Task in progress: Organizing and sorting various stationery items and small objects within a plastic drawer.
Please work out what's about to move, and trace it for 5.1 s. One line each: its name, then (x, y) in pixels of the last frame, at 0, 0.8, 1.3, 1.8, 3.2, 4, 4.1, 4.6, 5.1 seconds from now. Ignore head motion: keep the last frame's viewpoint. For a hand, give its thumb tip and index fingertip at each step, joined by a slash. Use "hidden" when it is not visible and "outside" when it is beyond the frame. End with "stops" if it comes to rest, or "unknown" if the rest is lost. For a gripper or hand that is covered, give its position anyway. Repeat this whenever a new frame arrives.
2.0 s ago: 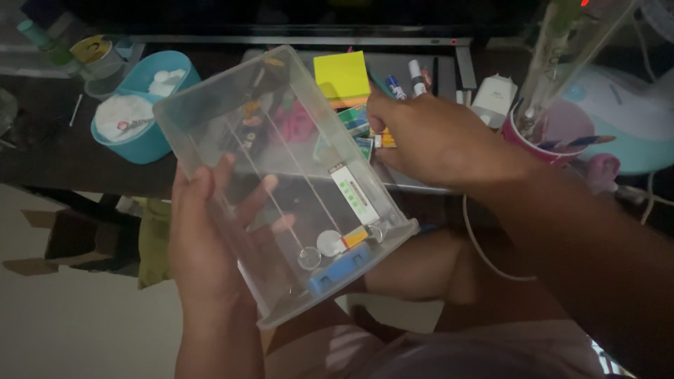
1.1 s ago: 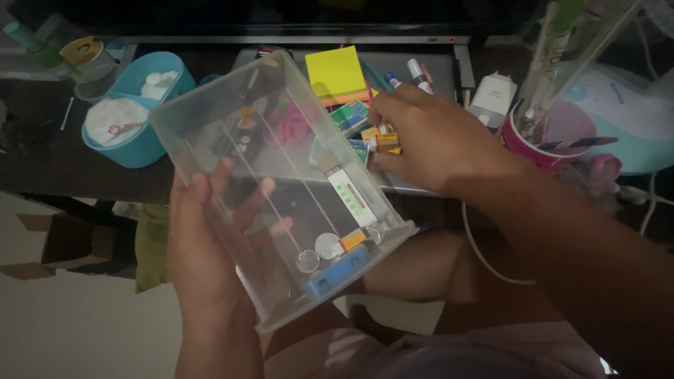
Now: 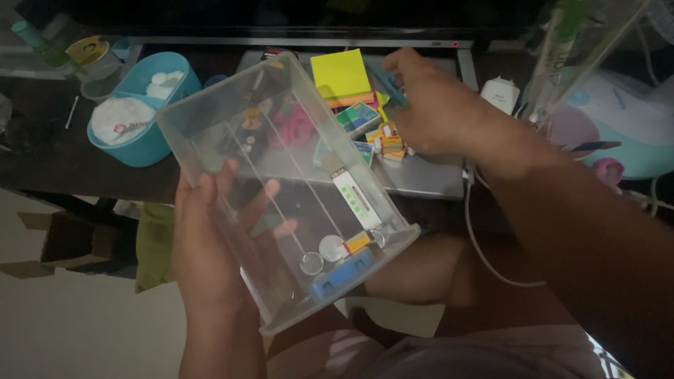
clear plastic drawer: (288, 192) (294, 178) (296, 181) (294, 183) (286, 182) (288, 172) (288, 171) (289, 169) (295, 174)
small yellow-orange eraser: (358, 242) (365, 235) hidden hidden (397, 117) (391, 132) hidden hidden hidden
left hand: (201, 175)/(193, 147) (211, 170)/(200, 136) (219, 170)/(208, 133) (221, 170)/(215, 128) (200, 173)/(188, 142) (204, 167)/(188, 140) (203, 168)/(189, 137) (212, 163)/(196, 127) (221, 165)/(203, 129)
right hand: (393, 114)/(393, 63) (370, 196)/(359, 178) (367, 257)/(348, 244) (376, 283)/(368, 262) (397, 107)/(401, 102) (402, 97)/(401, 86) (395, 130)/(392, 117) (387, 229)/(384, 226) (388, 250)/(366, 237)

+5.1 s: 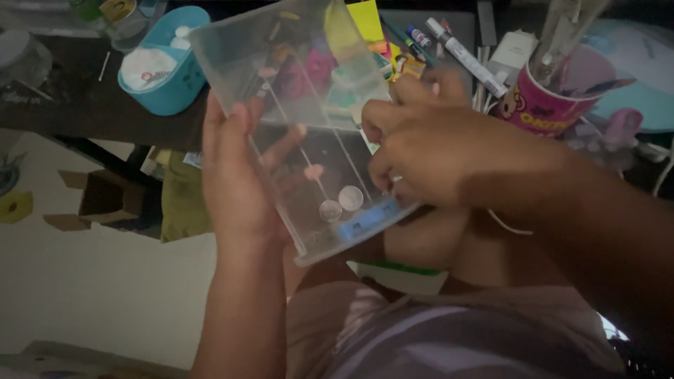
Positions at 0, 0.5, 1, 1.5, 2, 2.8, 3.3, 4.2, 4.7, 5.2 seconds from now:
clear plastic drawer: (310, 126) (310, 125) (322, 138) (330, 139) (331, 139) (340, 142) (352, 147) (361, 142) stops
bright silver coin: (351, 198) (353, 196) (362, 203) (367, 206) (367, 206) hidden hidden hidden hidden hidden
silver coin: (331, 211) (332, 209) (342, 214) (346, 216) (347, 217) (357, 218) (366, 223) (377, 224) (385, 223) hidden
left hand: (236, 110)/(218, 80) (231, 112)/(217, 84) (253, 113)/(248, 76) (264, 113)/(248, 80) (266, 112)/(252, 77) (274, 117)/(270, 81) (287, 123)/(281, 89) (294, 123)/(292, 91) stops
right hand: (403, 206)/(381, 193) (398, 172)/(399, 166) (387, 211)/(396, 194) (381, 210)/(385, 198) (374, 217)/(358, 200) (368, 230)/(344, 213) (376, 241)/(350, 234) (400, 237)/(363, 232) (397, 238)/(361, 235) (390, 235)/(346, 231)

